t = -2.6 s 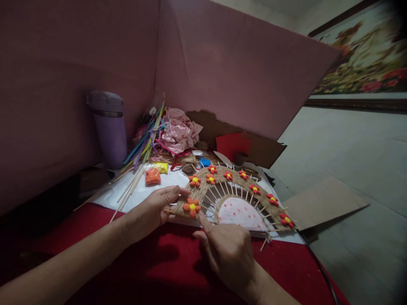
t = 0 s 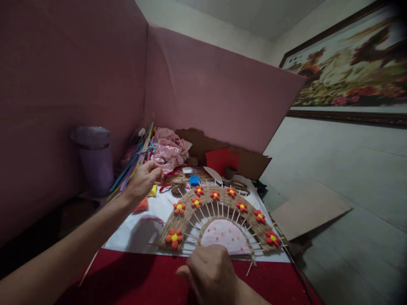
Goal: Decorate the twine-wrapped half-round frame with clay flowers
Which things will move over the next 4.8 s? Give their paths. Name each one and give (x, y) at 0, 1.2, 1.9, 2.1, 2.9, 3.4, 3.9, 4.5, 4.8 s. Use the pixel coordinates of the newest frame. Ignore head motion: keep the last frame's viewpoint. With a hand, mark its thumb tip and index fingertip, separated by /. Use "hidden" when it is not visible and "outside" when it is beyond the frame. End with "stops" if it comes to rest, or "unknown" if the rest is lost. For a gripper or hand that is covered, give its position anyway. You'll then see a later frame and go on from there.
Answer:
twine-wrapped half-round frame with clay flowers: (219, 219) (216, 220) (219, 214) (210, 197) (192, 198) stops
left hand: (164, 168)/(162, 173) (177, 176)/(176, 183) (182, 191)/(180, 193) (171, 173)/(170, 174) (161, 171)/(157, 173) (158, 176)/(157, 174) (192, 216)/(188, 217) (190, 221)/(187, 228) (200, 252)/(199, 254)
right hand: (182, 269)/(192, 275) (244, 199)/(249, 207) (247, 194)/(254, 203) (240, 184)/(247, 192) (225, 180)/(227, 186) (200, 221)/(200, 223) (190, 239)/(192, 241) (204, 195)/(206, 178) (202, 224)/(195, 218)

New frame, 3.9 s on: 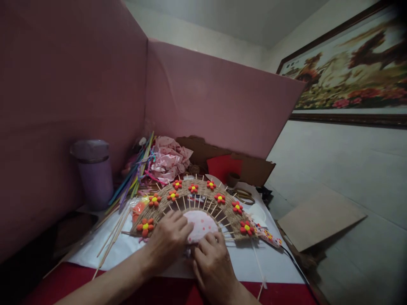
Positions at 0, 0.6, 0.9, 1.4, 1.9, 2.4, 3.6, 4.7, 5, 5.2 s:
left hand: (194, 231)/(190, 233) (192, 237)/(188, 245) (204, 273)/(202, 275) (200, 263)/(198, 262) (200, 250)/(197, 252) (198, 242)/(197, 237) (135, 197)/(140, 196) (128, 154)/(128, 155) (143, 161)/(144, 162) (154, 168)/(155, 170)
right hand: (193, 257)/(194, 259) (206, 209)/(208, 190) (204, 240)/(197, 235) (205, 234)/(207, 241) (203, 238)/(206, 248) (199, 239)/(202, 248) (199, 233)/(199, 241) stops

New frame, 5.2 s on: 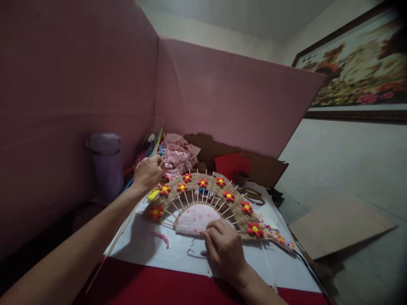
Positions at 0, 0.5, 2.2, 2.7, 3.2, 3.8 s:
twine-wrapped half-round frame with clay flowers: (202, 204) (202, 206) (206, 207) (207, 210) stops
left hand: (163, 163)/(163, 166) (182, 190)/(178, 199) (204, 233)/(204, 222) (206, 240)/(206, 228) (208, 240)/(211, 227) (208, 232)/(209, 222)
right hand: (206, 232)/(206, 240) (213, 230)/(217, 236) (207, 237)/(205, 245) unknown

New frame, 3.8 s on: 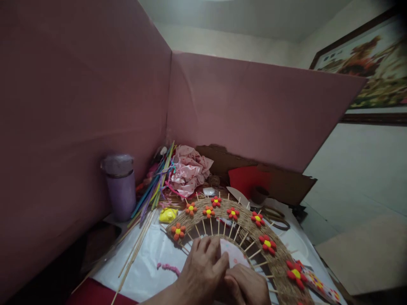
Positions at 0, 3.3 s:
left hand: (227, 267)/(227, 254) (167, 171)/(165, 160)

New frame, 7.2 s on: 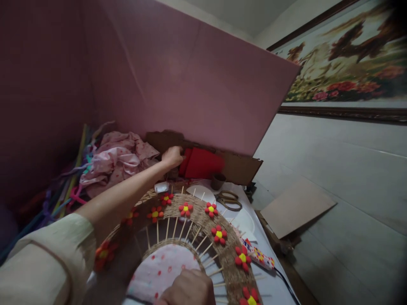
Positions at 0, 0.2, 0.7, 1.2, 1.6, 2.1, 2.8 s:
twine-wrapped half-round frame with clay flowers: (178, 243) (179, 246) (182, 250) (182, 248) (182, 241) (202, 176) (164, 122)
larger ball of jute twine: hidden hidden hidden hidden hidden (203, 251) (195, 235)
left hand: (185, 158)/(183, 152) (175, 163)/(179, 160) (152, 220)/(163, 209) (149, 261)/(159, 247) (157, 262)/(163, 235) (174, 213)/(184, 172) (154, 178)/(139, 126)
right hand: outside (168, 301)/outside (192, 253)/(195, 257) (188, 258)/(193, 260) (192, 252)/(194, 240) (221, 195)/(225, 175) (191, 242)/(193, 217)

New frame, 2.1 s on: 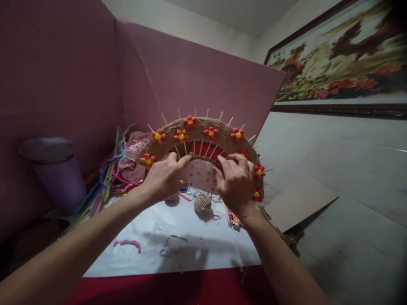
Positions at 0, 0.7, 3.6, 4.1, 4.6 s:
twine-wrapped half-round frame with clay flowers: (202, 157) (179, 122) (167, 126) (170, 128) (171, 130)
larger ball of jute twine: (203, 203) (199, 203) (185, 196) stops
left hand: (184, 181)/(191, 155) (173, 155)/(164, 124) (157, 151)/(154, 129) (160, 152)/(157, 130) (163, 154)/(159, 133)
right hand: (214, 167)/(218, 156) (196, 209)/(197, 193) unknown

